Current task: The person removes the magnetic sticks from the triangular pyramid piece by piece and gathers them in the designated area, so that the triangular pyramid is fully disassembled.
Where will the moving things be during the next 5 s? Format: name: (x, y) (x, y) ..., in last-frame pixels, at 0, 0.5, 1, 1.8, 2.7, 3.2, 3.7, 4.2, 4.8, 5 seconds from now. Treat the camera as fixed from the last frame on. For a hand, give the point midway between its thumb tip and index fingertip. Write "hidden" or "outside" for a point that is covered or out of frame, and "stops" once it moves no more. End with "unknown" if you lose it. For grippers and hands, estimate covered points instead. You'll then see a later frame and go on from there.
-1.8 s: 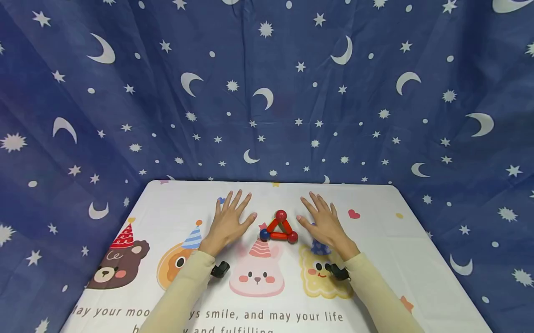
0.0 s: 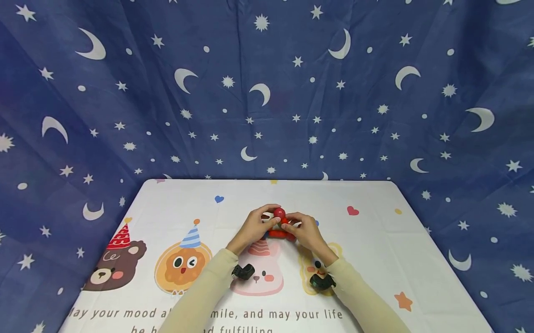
red magnetic ball: (279, 213) (279, 214) (281, 215) (262, 210) (249, 214) (248, 220) (253, 224) (259, 225) stops
red magnetic stick: hidden hidden hidden (263, 225) (257, 227) (259, 230) (264, 231) (271, 232) stops
blue magnetic ball: hidden hidden hidden (264, 239) (264, 240) (270, 239) (277, 238) (283, 239) stops
left hand: (279, 212) (280, 214) (280, 214) (263, 210) (250, 215) (248, 222) (254, 226) (259, 227) stops
right hand: (282, 221) (283, 222) (283, 223) (296, 223) (304, 228) (309, 225) (316, 225) (321, 226) (318, 221) (312, 219)

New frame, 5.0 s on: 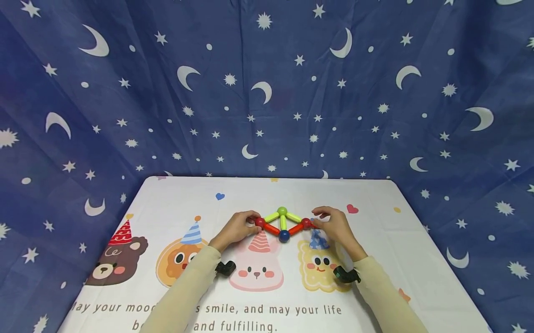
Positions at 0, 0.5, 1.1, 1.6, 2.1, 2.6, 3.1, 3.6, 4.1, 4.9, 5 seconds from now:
red magnetic ball: (259, 223) (260, 222) (260, 222) (259, 221) (258, 220) (256, 219) (257, 218) (257, 218) (256, 219) (231, 203) (228, 201)
left hand: (261, 224) (261, 224) (261, 223) (261, 224) (259, 221) (257, 219) (257, 219) (257, 218) (257, 220) (232, 204) (228, 202)
right hand: (312, 217) (289, 218) (275, 223) (269, 227) (268, 228) (268, 227) (270, 214) (265, 215) stops

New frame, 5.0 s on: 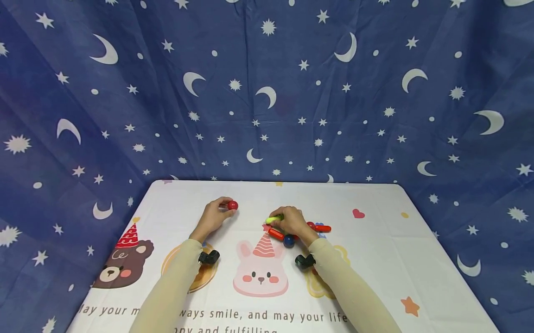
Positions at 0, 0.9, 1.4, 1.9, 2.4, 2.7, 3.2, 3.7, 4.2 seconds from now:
left hand: (233, 206) (225, 204) (226, 201) (239, 199) (254, 204) (259, 206) (265, 212) (272, 217) (275, 219)
right hand: (270, 220) (269, 220) (270, 221) (272, 220) (275, 216) (278, 213) (286, 212) stops

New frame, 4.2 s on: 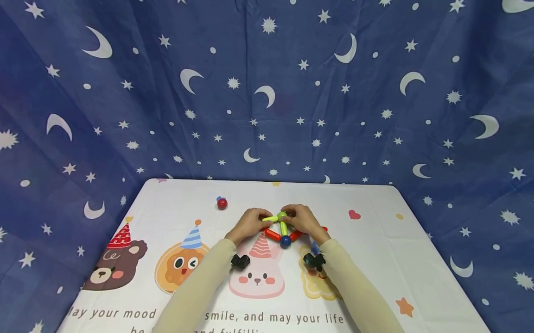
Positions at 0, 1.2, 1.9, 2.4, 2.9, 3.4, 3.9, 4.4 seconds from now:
lime green magnetic stick: (270, 219) (264, 218) (240, 221) (223, 222) stops
left hand: (272, 220) (266, 219) (242, 222) (225, 222) (223, 222) (222, 219) (238, 219) (258, 225)

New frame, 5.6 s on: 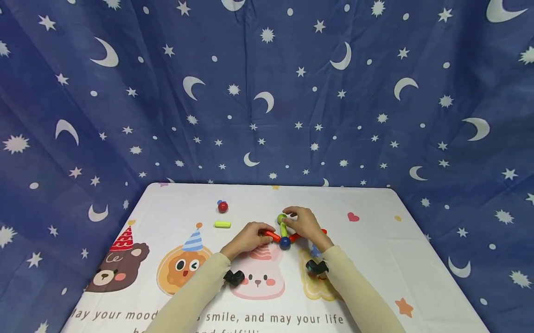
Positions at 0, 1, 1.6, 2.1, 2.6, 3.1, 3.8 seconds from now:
red magnetic stick: (272, 236) (272, 236) (272, 238) (272, 239) (269, 240) (251, 237) (224, 231)
left hand: (273, 235) (274, 236) (273, 240) (273, 242) (270, 243) (252, 239) (227, 232)
right hand: (282, 215) (284, 240) stops

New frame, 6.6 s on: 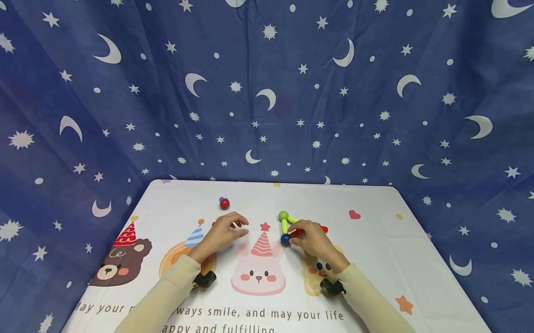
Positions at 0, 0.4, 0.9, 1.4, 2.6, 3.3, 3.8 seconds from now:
blue magnetic ball: (285, 240) (285, 240) (285, 240) (285, 240) (281, 237) (276, 231) (272, 230)
left hand: (247, 228) (259, 231) (273, 234) (279, 239) (283, 238) (278, 232) (275, 230)

